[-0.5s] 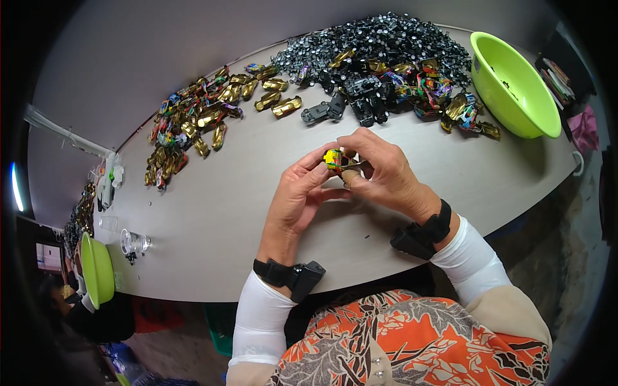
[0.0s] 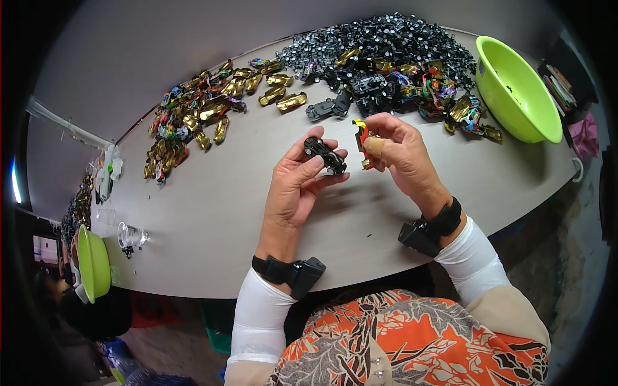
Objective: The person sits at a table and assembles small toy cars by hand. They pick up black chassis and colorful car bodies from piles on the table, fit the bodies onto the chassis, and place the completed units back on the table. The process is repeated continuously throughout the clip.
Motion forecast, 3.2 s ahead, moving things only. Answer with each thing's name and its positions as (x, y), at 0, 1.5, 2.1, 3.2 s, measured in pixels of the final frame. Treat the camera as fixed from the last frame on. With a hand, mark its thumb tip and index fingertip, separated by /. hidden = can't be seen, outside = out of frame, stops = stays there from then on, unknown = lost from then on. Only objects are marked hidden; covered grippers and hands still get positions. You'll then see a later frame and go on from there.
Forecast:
black toy car chassis: (324, 155) (340, 168) (334, 179) (329, 168)
yellow and red toy car body: (364, 145) (343, 158) (343, 164) (336, 166)
left hand: (325, 158)/(322, 132) (339, 167)/(341, 145) (338, 172)/(338, 160) (331, 171)/(326, 152)
right hand: (364, 144)/(359, 130) (349, 167)/(344, 152) (357, 165)/(355, 162) (356, 169)/(352, 163)

